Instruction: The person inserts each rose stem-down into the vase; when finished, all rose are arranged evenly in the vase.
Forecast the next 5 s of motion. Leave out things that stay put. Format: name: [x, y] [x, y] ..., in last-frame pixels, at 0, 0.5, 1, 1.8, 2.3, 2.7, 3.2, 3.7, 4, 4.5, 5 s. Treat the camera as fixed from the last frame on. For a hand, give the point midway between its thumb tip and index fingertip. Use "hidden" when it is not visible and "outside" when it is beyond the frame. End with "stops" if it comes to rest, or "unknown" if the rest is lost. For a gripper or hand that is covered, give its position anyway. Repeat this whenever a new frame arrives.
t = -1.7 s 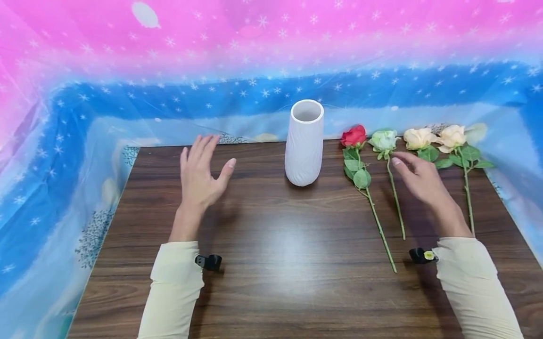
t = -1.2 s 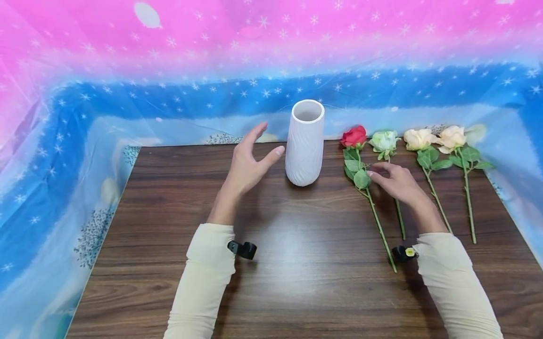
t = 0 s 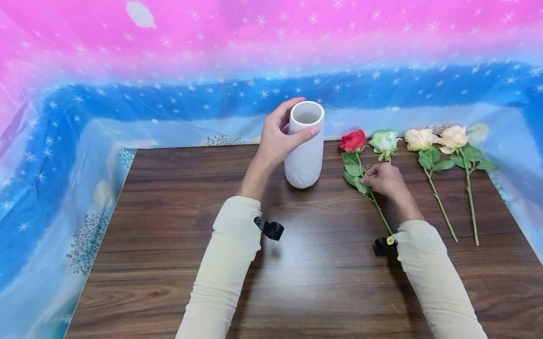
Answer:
red rose: [361, 175] [363, 176] [366, 165] [379, 128] [384, 110] [400, 83] [421, 54] [458, 42] [482, 32] [475, 28] [431, 30]
right hand: [353, 179] [353, 178] [353, 164] [365, 132] [374, 112] [386, 84] [406, 58] [446, 44] [470, 37] [463, 31] [422, 32]

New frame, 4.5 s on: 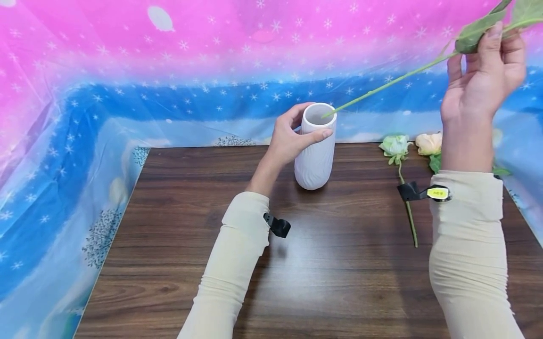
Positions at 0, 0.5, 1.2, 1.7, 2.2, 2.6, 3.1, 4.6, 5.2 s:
red rose: [492, 35] [448, 37] [415, 38] [399, 40] [365, 62] [359, 61] [338, 73] [332, 90] [332, 91]
right hand: [479, 37] [437, 38] [405, 40] [388, 43] [354, 66] [347, 66] [324, 85] [318, 85] [323, 86]

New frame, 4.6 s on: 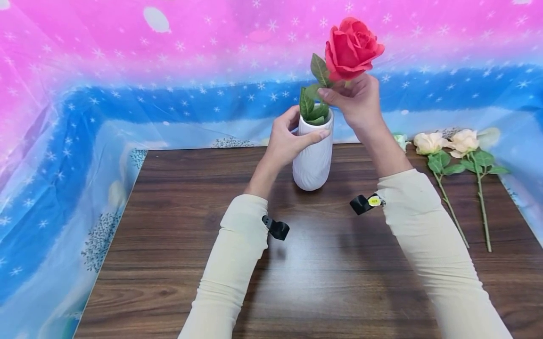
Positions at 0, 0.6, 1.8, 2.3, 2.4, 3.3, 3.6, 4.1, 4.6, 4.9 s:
pale green rose: [401, 144] [401, 144] [401, 144] [401, 144] [401, 144] [398, 172] stops
right hand: [315, 87] [320, 88] [385, 129] [392, 156] [391, 159] [388, 169] stops

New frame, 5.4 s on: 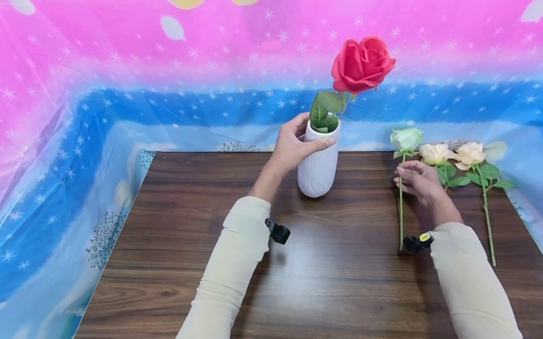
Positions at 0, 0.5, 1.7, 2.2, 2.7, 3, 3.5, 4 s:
pale green rose: [400, 172] [396, 158] [413, 110] [425, 98] [443, 84] [448, 75] [458, 62] [474, 35]
right hand: [388, 168] [382, 151] [401, 104] [414, 92] [431, 78] [436, 71] [452, 58] [468, 33]

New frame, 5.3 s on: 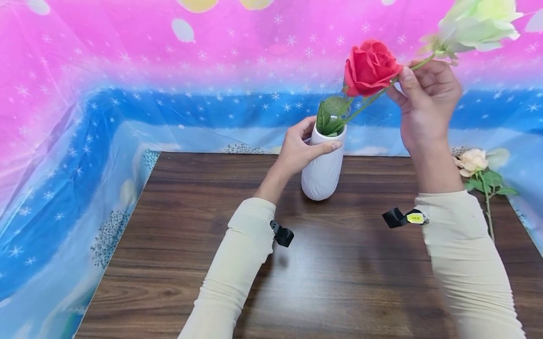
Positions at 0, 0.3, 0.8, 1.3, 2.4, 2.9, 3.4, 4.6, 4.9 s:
pale green rose: [405, 73] [394, 79] [367, 86] [347, 102] [348, 119] stops
right hand: [394, 72] [380, 80] [350, 92] [328, 115] [335, 121] [340, 136] [350, 151] [437, 179] [438, 193]

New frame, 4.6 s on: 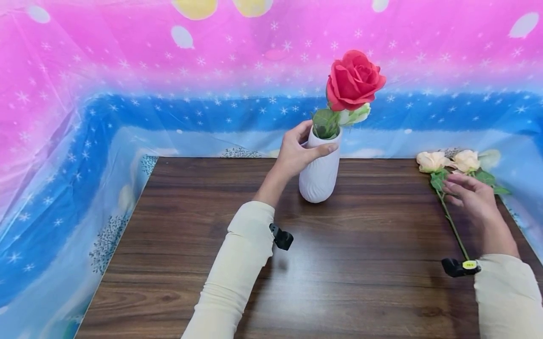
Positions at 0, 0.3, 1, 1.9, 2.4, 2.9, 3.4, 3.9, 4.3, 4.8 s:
peach rose: [442, 197] [442, 197] [442, 198] [441, 198] [436, 197] [431, 196] [425, 195] [421, 183] [422, 172] [426, 155]
right hand: [431, 179] [433, 193] [429, 198] [426, 200] unknown

